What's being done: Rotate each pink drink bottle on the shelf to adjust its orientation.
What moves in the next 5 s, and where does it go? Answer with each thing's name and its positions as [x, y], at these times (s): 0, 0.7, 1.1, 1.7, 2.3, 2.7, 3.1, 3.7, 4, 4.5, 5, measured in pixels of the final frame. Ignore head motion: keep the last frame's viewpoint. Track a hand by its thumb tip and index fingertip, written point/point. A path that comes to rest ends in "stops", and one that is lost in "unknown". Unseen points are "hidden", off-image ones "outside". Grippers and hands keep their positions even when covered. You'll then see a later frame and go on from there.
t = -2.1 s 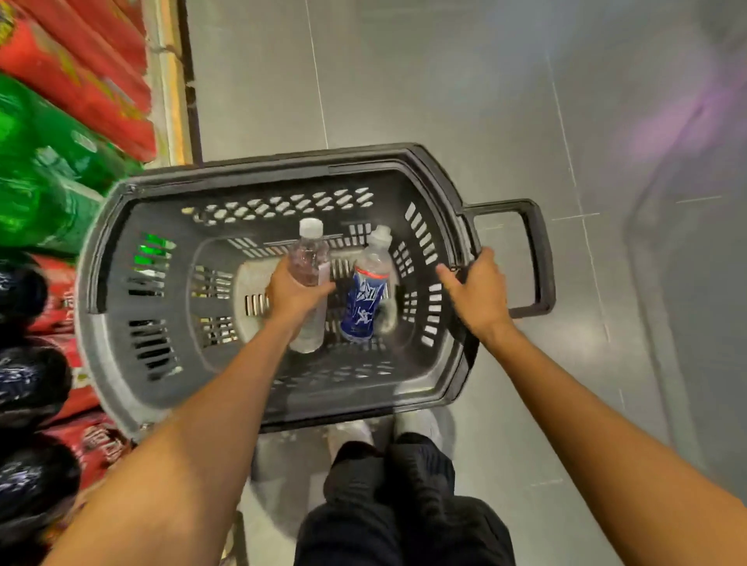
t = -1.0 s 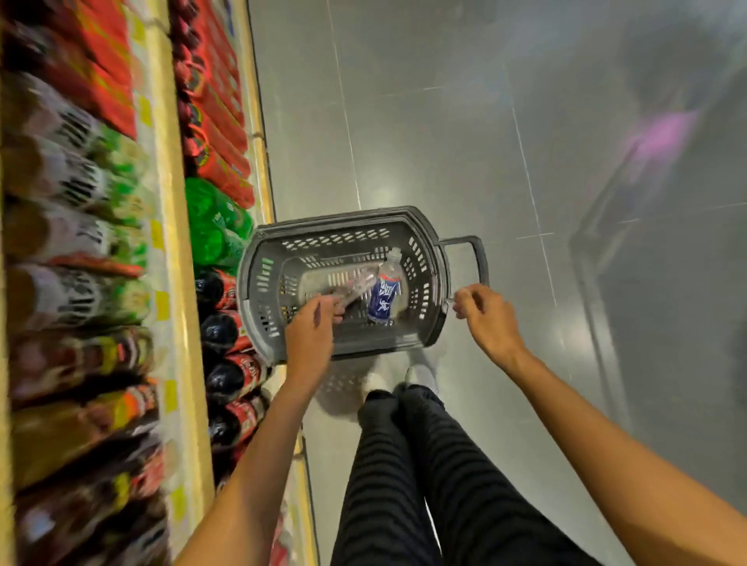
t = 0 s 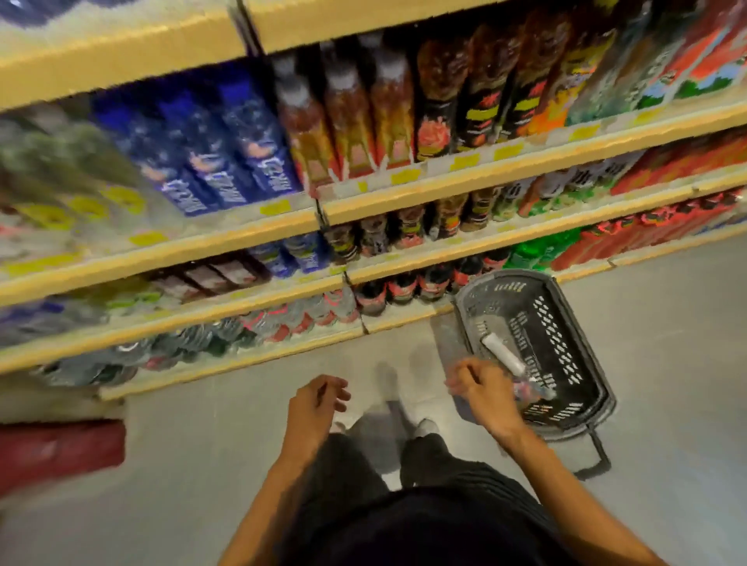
left hand: [331, 383]/[347, 387] outside outside outside outside outside outside unknown
right hand: [461, 370]/[446, 376] [87, 448]/[69, 462] outside outside outside outside outside outside outside outside outside

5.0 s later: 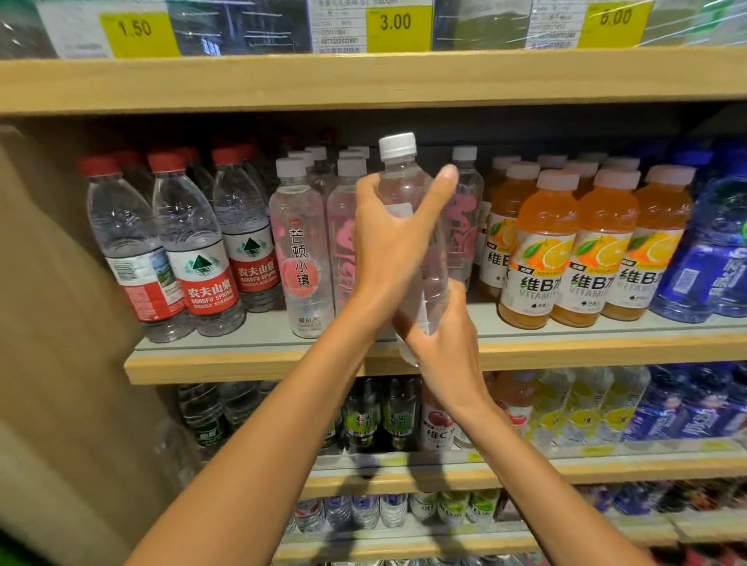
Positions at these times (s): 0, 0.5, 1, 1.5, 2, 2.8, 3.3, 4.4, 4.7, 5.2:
clear pink-label drink bottle: [414, 251] [410, 268] [438, 271] [478, 250] [470, 245] [455, 226] stops
clear pink-label drink bottle: [345, 239] [345, 239] [345, 239] [345, 239] [345, 239] [345, 239] [316, 247] [308, 343] hidden hidden
left hand: [442, 174]/[405, 175] [430, 184]/[436, 186] [439, 204]/[444, 210] [415, 337]/[408, 330] [415, 355]/[407, 338] [401, 357]/[402, 343] [333, 366]/[341, 337] [409, 239]/[400, 233] [394, 236]/[388, 232] [371, 210]/[414, 218]
right hand: [385, 308]/[420, 281] [415, 325]/[380, 312] [404, 320]/[427, 294] [438, 280]/[476, 249] [449, 296]/[492, 269] [457, 277]/[473, 268] [337, 279]/[367, 270] [357, 349]/[387, 310] [362, 356]/[371, 314] [376, 363]/[345, 355]

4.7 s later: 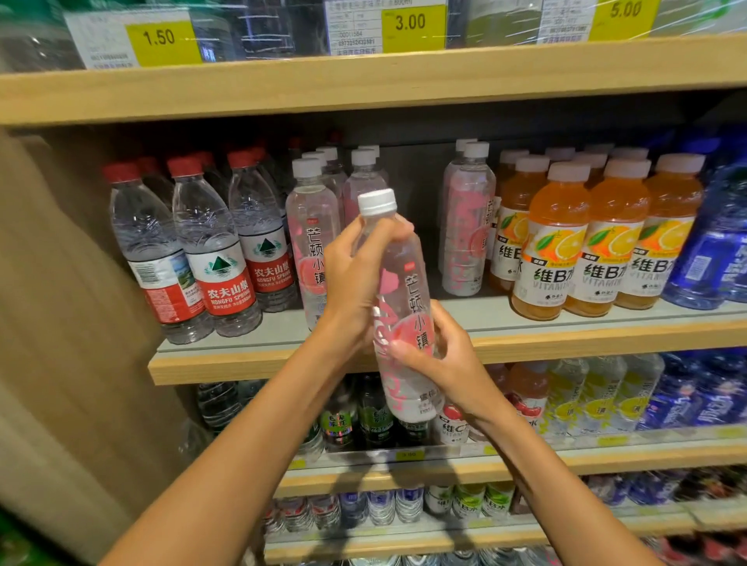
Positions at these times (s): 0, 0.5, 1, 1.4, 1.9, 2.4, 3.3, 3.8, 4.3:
clear pink-label drink bottle: [399, 308] [401, 303] [413, 275] [405, 280] [412, 299] [477, 247] [474, 235] [479, 231] [483, 232]
left hand: [414, 231]/[407, 227] [394, 205]/[432, 212] [423, 196]/[409, 208] [407, 201]/[404, 209] [416, 209]/[444, 209] [420, 291]/[422, 291] [415, 342]/[399, 334] [414, 341]/[401, 334] [386, 349]/[382, 342]
right hand: [386, 348]/[391, 309] [402, 354]/[367, 349] [391, 331]/[422, 298] [400, 336]/[409, 300] [391, 356]/[385, 327] [440, 293]/[469, 261] [451, 288]/[491, 259] [461, 282]/[496, 259] [468, 285]/[502, 260]

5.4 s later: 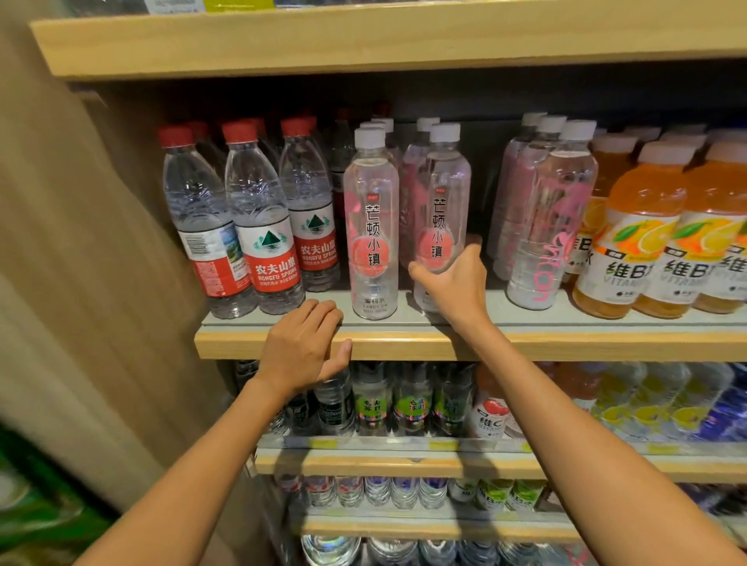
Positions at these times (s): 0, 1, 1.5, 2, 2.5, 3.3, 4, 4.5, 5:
clear pink-label drink bottle: [440, 219] [445, 295] [474, 283] [471, 288] [449, 275] [465, 305] [489, 231] [484, 223] [479, 202]
left hand: [349, 331]/[333, 317] [485, 199]/[457, 208] [499, 174]/[511, 188] [487, 196]/[478, 208] [471, 188]/[444, 192] [501, 217]/[513, 219] [440, 332]/[432, 320] [437, 342]/[432, 321] [436, 339]/[431, 320]
right hand: [409, 265]/[438, 258] [402, 362]/[435, 313] [500, 303]/[398, 337] [477, 326]/[425, 325] [427, 331]/[454, 296] [418, 349]/[439, 312] [449, 259]/[487, 245] [459, 279]/[504, 256] [480, 264]/[480, 259]

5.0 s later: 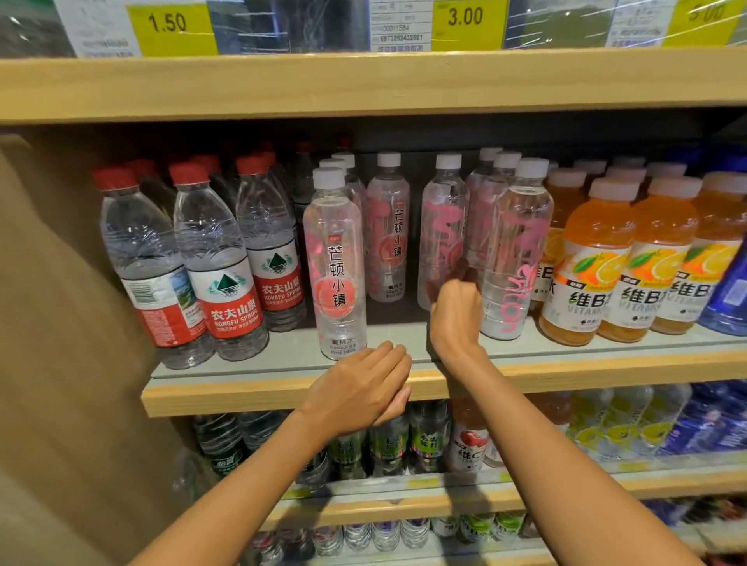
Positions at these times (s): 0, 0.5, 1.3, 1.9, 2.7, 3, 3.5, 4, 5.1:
clear pink-label drink bottle: [388, 229] [388, 228] [395, 251] [408, 274] [396, 341] [408, 365] [423, 325] [409, 320] [475, 273]
left hand: [408, 379]/[402, 357] [314, 368]/[305, 347] [314, 365]/[304, 353] [309, 367]/[298, 363] [427, 254]/[414, 247] unknown
right hand: [448, 295]/[448, 289] [384, 297]/[390, 299] [374, 313]/[415, 300] [375, 329]/[402, 296] [403, 402]/[379, 354] [409, 446]/[336, 430] [401, 400]/[396, 360] [386, 404]/[414, 343] [425, 316]/[469, 286]

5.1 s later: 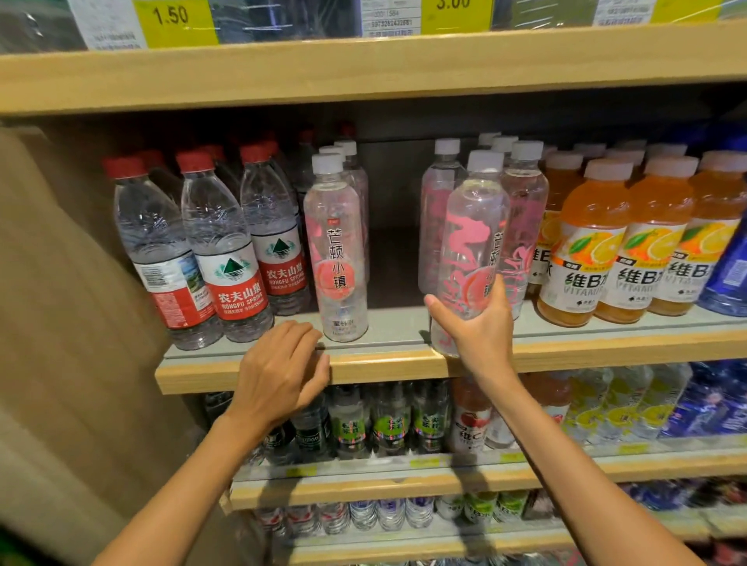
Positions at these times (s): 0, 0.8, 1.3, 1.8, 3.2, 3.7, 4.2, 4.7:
clear pink-label drink bottle: [472, 254] [448, 231] [445, 222] stops
clear pink-label drink bottle: [336, 250] [336, 250] [336, 250] [338, 248] [406, 280] [414, 285] [427, 264] [421, 301]
left hand: [323, 347]/[312, 335] [318, 352]/[306, 338] [318, 354]/[306, 341] [319, 356]/[306, 344] [424, 193]/[424, 204] [407, 185]/[439, 217] [450, 192]/[431, 199] [435, 197]/[439, 204]
right hand: [423, 296]/[465, 267] [432, 285]/[459, 273] [441, 279]/[454, 273] [312, 301]/[356, 278] [413, 303]/[381, 296] [405, 325]/[393, 316] [402, 337]/[449, 294] [425, 363]/[397, 327]

